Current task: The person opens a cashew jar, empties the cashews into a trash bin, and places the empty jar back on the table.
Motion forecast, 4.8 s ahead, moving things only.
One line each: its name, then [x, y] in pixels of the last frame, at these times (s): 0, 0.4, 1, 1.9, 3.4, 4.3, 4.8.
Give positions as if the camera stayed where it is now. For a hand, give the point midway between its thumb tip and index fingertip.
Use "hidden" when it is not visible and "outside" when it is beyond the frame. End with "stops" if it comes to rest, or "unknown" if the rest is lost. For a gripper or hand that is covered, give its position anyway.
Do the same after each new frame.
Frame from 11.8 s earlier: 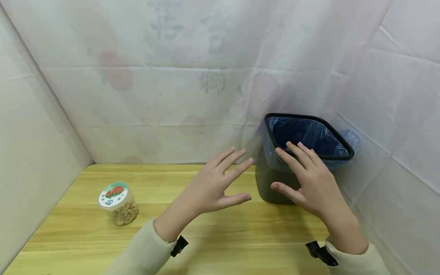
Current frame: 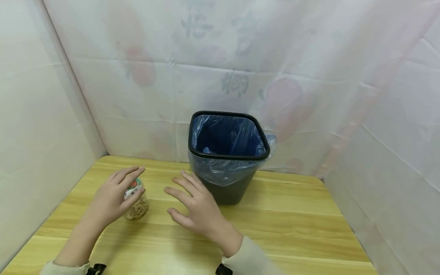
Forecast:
clear plastic cashew jar: [137, 206] [137, 206] [138, 207] [152, 208] [214, 213] [224, 216] [227, 219]
jar lid with white and green label: [133, 189] [133, 189] [133, 189] [148, 192] [207, 200] [211, 208] [210, 211]
left hand: [148, 181] [148, 184] [149, 186] [166, 190] [228, 203] [232, 213] [232, 215]
right hand: [172, 200] [152, 206] [144, 200] [158, 198] [209, 207] [219, 213] [224, 218]

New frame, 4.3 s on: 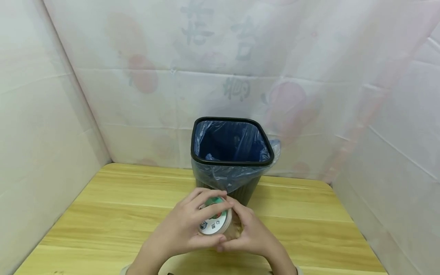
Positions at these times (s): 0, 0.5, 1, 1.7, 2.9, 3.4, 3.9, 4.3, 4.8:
jar lid with white and green label: [214, 217] [213, 220] [212, 222] [208, 219] [210, 214] [209, 214] [206, 213] [205, 211] [208, 213]
left hand: [236, 222] [236, 224] [236, 225] [230, 220] [229, 218] [229, 215] [229, 212] [227, 208] [231, 213]

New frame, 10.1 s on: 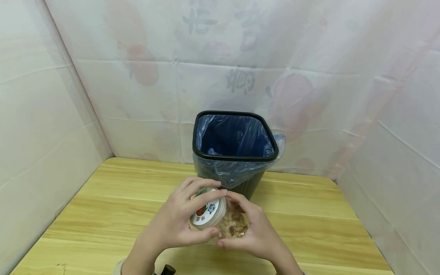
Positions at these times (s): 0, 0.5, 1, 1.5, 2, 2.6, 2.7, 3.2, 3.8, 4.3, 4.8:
left hand: [230, 212] [229, 214] [227, 206] [227, 202] [231, 214] [230, 210] [230, 209] [229, 206] [226, 217] [226, 216] [224, 206]

